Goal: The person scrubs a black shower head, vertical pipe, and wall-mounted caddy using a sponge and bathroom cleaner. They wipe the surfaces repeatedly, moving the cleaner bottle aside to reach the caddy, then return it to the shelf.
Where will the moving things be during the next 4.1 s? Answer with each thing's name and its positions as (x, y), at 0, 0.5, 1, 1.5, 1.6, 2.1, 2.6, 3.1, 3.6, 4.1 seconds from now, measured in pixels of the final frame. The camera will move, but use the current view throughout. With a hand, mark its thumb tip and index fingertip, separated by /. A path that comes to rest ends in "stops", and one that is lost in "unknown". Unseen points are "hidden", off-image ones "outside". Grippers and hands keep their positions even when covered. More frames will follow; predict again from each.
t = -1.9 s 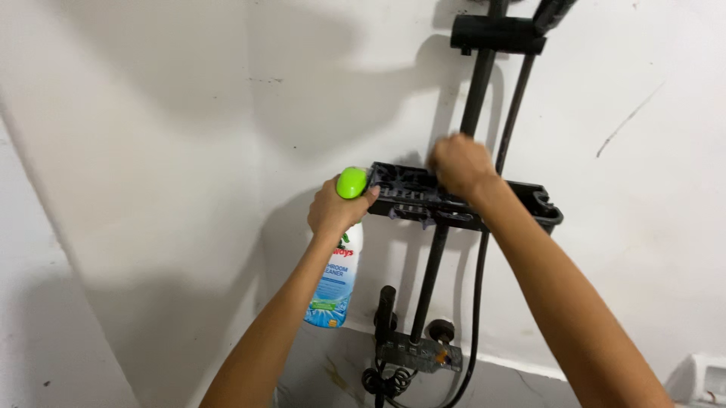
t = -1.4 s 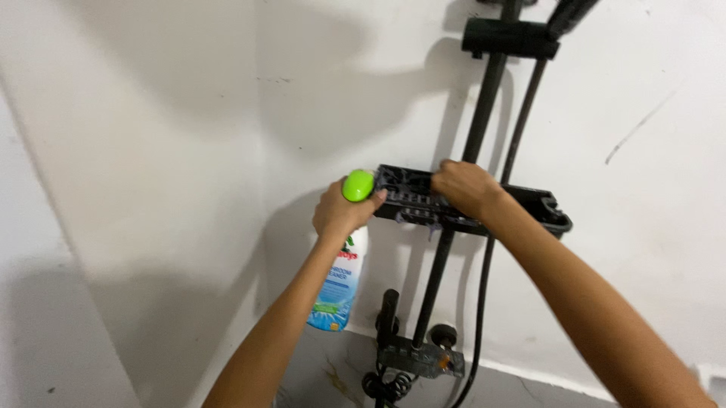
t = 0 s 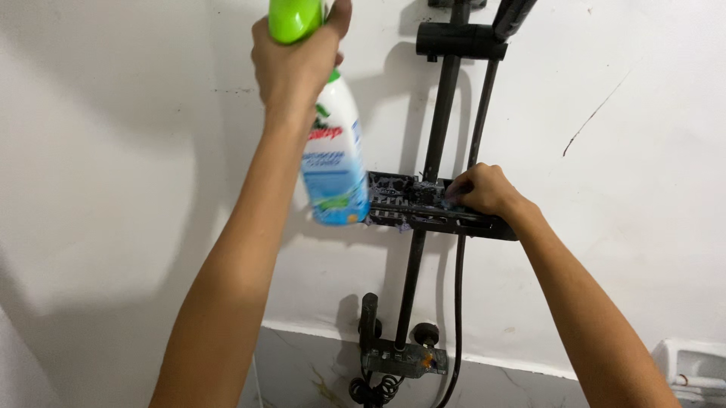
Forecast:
bathroom cleaner spray bottle with green trigger: (326, 127) (385, 112) (390, 130) stops
small blue sponge: (453, 196) (445, 182) (445, 189) (441, 191) (440, 190) (439, 187) (435, 191) (431, 195) stops
left hand: (348, 10)/(332, 39) (400, 12)/(380, 39) (420, 78)/(383, 72) (435, 172)/(441, 168) (427, 188)/(429, 187) (417, 184)/(421, 182) (415, 188)/(420, 185) (411, 191)/(415, 189) (414, 202)/(414, 195) (417, 204)/(416, 196)
right hand: (456, 203)/(451, 195) (448, 185)/(448, 171) (441, 199)/(441, 187) (444, 192)/(447, 187) (444, 197)/(449, 191) (441, 189)/(447, 187) (440, 183)/(441, 184) (436, 186)/(433, 179) (437, 203)/(438, 197) (438, 202)/(438, 196)

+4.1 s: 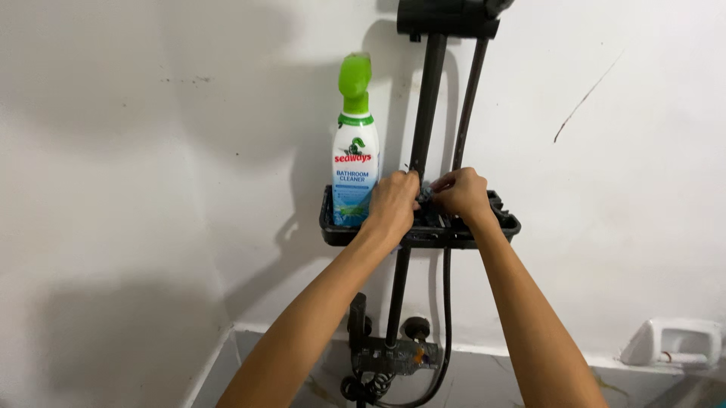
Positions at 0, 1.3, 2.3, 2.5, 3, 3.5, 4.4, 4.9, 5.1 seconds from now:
small blue sponge: (425, 193) (422, 195) (424, 199) (421, 190) (428, 202) (427, 206) (427, 207) (434, 211) (432, 213)
left hand: (413, 201)/(411, 193) (404, 197)/(411, 191) (402, 194)/(396, 173) (403, 196)/(398, 181) (402, 197)/(397, 181) (402, 196)/(398, 175) (419, 208)/(403, 206) stops
right hand: (435, 198)/(436, 190) (432, 200)/(434, 190) (434, 203)/(434, 193) (429, 190)/(429, 180) (433, 203)/(433, 194) (435, 211)/(431, 202) (434, 217)/(432, 212) (441, 218)/(441, 211) (441, 219)/(437, 212)

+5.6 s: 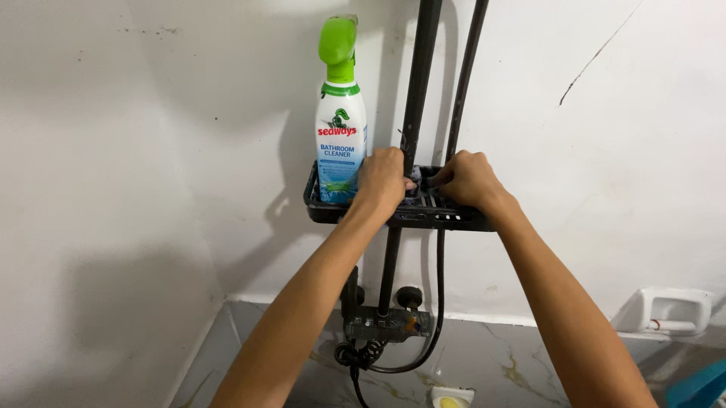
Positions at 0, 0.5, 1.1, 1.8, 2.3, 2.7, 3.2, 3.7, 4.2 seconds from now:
small blue sponge: (432, 187) (431, 191) (430, 197) (417, 199) (417, 200) (442, 202) (496, 156) (495, 162) (448, 157)
left hand: (411, 184)/(398, 178) (423, 181)/(393, 160) (418, 180)/(396, 162) (399, 171)/(396, 164) (403, 174)/(400, 163) (411, 181)/(400, 166) (490, 199)/(465, 179) (435, 192)/(427, 180) (435, 163)/(434, 163)
right hand: (445, 191)/(438, 182) (427, 189)/(429, 184) (450, 200)/(430, 200) (423, 209)/(412, 212) (437, 206)/(425, 212) (464, 202)/(441, 205) (511, 153)/(503, 138) (505, 158)/(501, 140) (506, 156)/(513, 152)

